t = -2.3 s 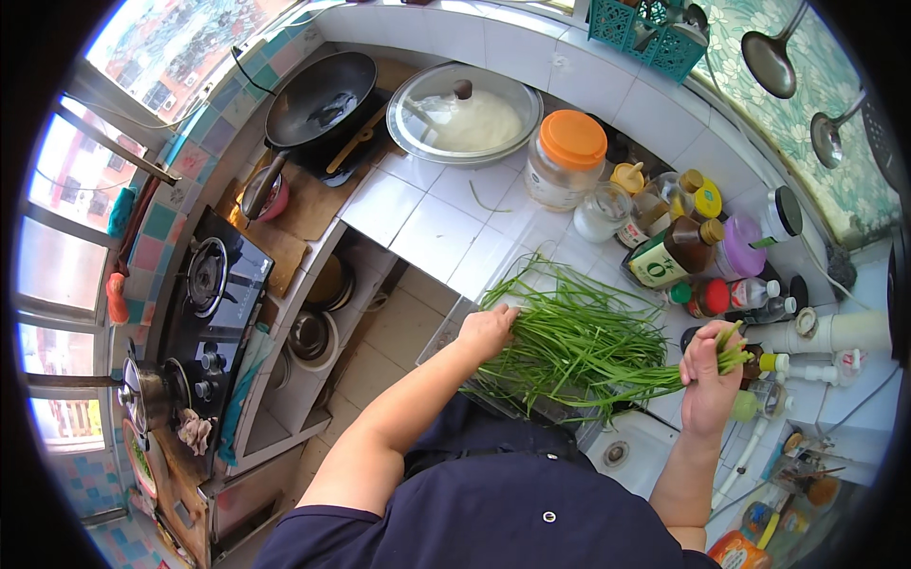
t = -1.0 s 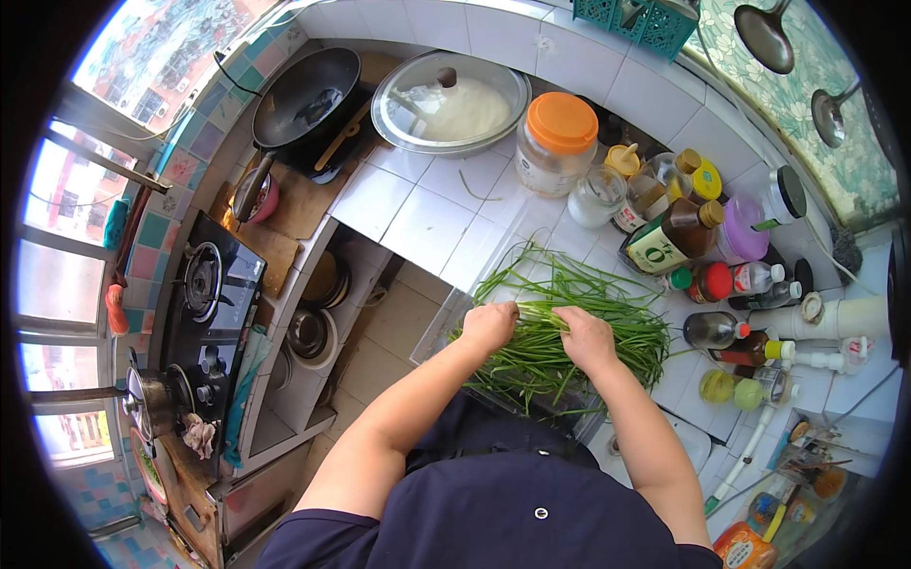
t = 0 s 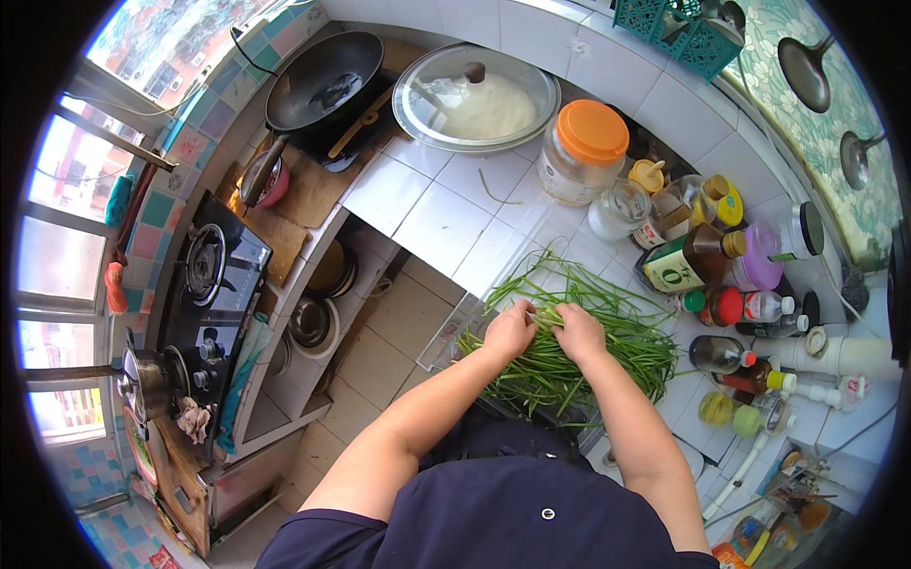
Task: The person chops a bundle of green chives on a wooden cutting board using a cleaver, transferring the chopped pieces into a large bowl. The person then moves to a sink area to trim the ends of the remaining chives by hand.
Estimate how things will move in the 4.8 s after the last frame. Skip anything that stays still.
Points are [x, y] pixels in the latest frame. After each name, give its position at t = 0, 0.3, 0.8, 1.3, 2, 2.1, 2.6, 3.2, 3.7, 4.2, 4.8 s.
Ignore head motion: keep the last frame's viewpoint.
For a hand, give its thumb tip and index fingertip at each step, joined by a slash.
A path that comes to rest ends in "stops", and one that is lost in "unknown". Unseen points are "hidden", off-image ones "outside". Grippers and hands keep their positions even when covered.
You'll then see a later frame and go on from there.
bunch of green chives: [569, 330] [570, 333] [569, 331] [653, 329] [610, 324] [612, 328] [614, 335] [631, 333] [616, 344] [613, 350] [612, 354]
left hand: [532, 325]/[528, 310] [530, 328]/[528, 315] [541, 328]/[535, 310] [507, 353]/[519, 340] [603, 316]/[595, 292] [596, 315]/[591, 297] [598, 309]/[595, 303] [570, 283]/[578, 280] [607, 315]/[614, 289] [603, 289]/[615, 263] [616, 331]/[618, 298]
right hand: [554, 329]/[558, 316] [549, 341]/[555, 319] [550, 331]/[558, 316] [683, 285]/[674, 283] [632, 295]/[622, 283] [632, 300]/[621, 283] [629, 305]/[620, 291] [675, 299]/[664, 296] [623, 310]/[618, 304] [626, 312]/[617, 312] [616, 316]/[615, 316]

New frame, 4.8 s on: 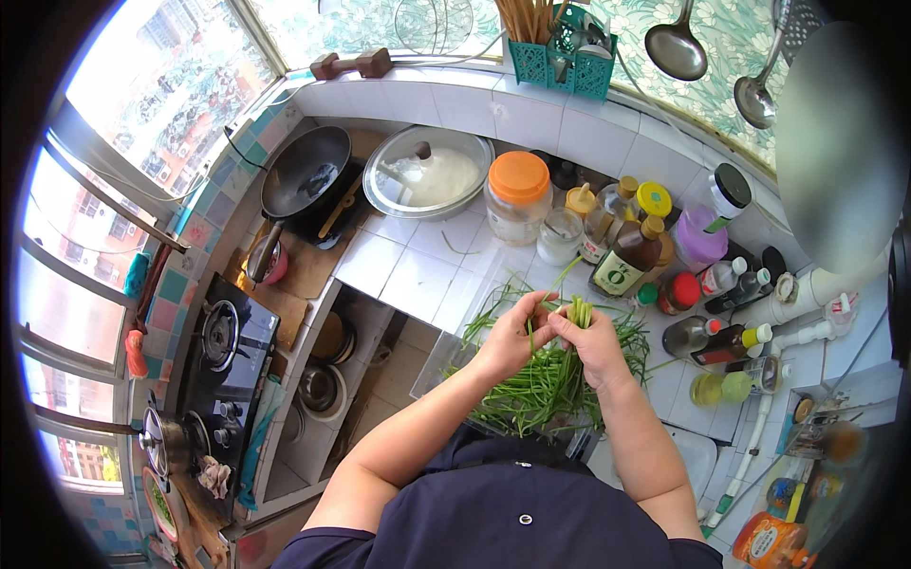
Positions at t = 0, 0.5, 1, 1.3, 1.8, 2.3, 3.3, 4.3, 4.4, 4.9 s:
bunch of green chives: [564, 347] [641, 352] [588, 361] [558, 356] [573, 367] [550, 367] [597, 362] [579, 372] stops
left hand: [561, 327]/[560, 301] [483, 380]/[504, 369] [504, 340]/[506, 337] [533, 325]/[531, 320] [478, 389]/[473, 386] [510, 350]/[510, 339] [497, 350]/[495, 349] [499, 377]/[502, 377] [503, 386]/[501, 385] [500, 371]/[494, 363]
right hand: [555, 313]/[557, 315] [705, 304]/[697, 303] [601, 322]/[594, 322] [557, 321]/[548, 320] [581, 331]/[574, 334] [539, 342]/[532, 333] [611, 319]/[606, 330] [589, 339]/[587, 344] [588, 341]/[586, 346] [584, 347]/[582, 351]

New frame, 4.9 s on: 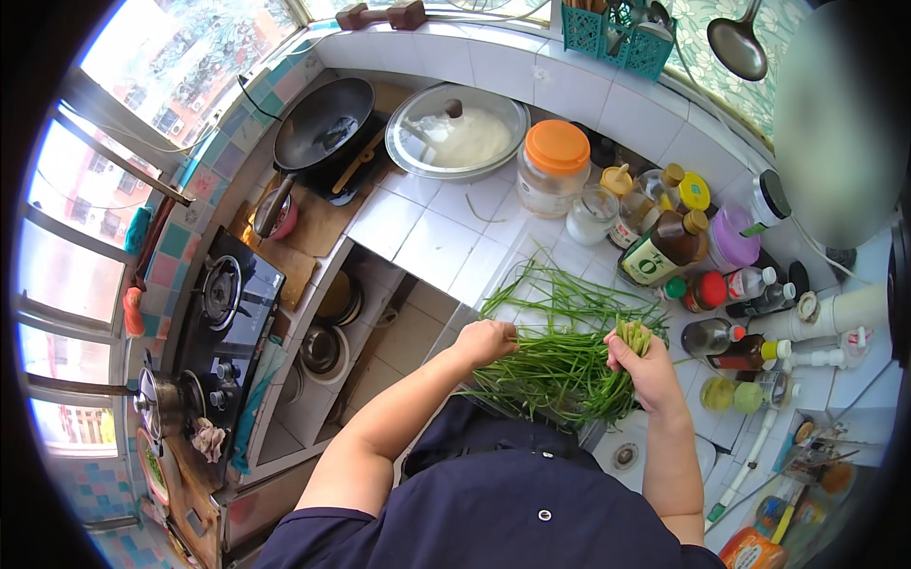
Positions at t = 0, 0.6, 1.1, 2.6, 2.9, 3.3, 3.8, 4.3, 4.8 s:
bunch of green chives: [601, 370] [584, 355] [585, 342] [632, 367] [581, 364] [603, 363] [631, 359] [627, 366] [591, 351]
left hand: [515, 349]/[509, 340] [553, 317]/[557, 305] [567, 309]/[572, 298] [511, 368]/[512, 360] [532, 358]/[541, 348] [510, 314]/[510, 311] [516, 329]/[514, 327] [526, 309]/[530, 299] [579, 301]/[572, 297]
right hand: [612, 338]/[609, 342] [580, 327]/[583, 309] [581, 312]/[582, 304] [648, 330]/[648, 327] [579, 344]/[576, 332] [617, 333]/[612, 334] [661, 321]/[654, 318] [640, 321]/[639, 299] [585, 333]/[590, 317]

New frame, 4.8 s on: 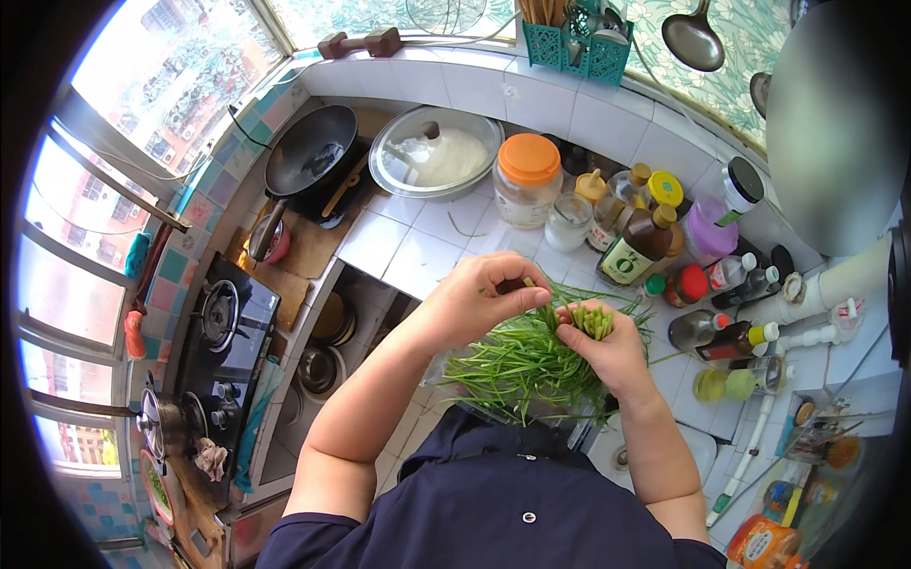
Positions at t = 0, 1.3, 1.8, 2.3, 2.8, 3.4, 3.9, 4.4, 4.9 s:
bunch of green chives: [567, 347] [584, 339] [580, 346] [635, 325] [636, 354] [581, 356] [560, 351] [567, 339] [656, 361]
left hand: [545, 297]/[540, 295] [533, 271]/[532, 269] [574, 314]/[579, 313] [551, 333]/[563, 308] [472, 358]/[476, 348] [493, 334]/[492, 323] [544, 330]/[547, 314] [561, 314]/[571, 286] [494, 341]/[492, 337]
right hand: [558, 330]/[563, 315] [592, 297]/[576, 297] [592, 303]/[582, 299] [702, 276]/[687, 281] [698, 300]/[688, 304] [579, 326]/[576, 321] [550, 334]/[548, 320] [574, 304]/[562, 297] [720, 300]/[713, 304]

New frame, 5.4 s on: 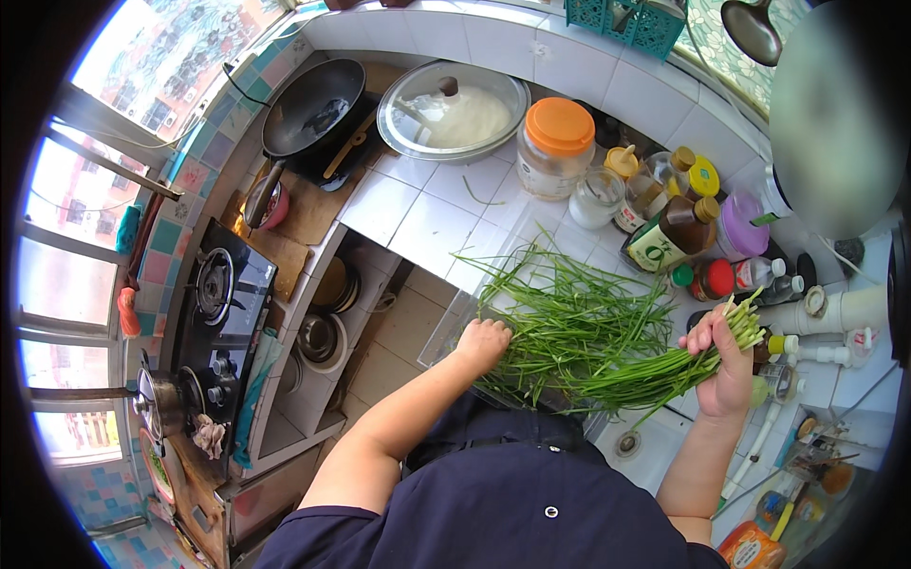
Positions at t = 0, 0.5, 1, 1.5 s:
bunch of green chives: [669, 370] [663, 375] [696, 407] [580, 343]
left hand: [501, 344]/[500, 340] [501, 344]/[498, 341] [506, 320]/[503, 319] [544, 333]/[548, 317]
right hand: [721, 316]/[716, 321] [705, 329]/[701, 331] [758, 368]/[753, 369] [564, 334]/[566, 321]

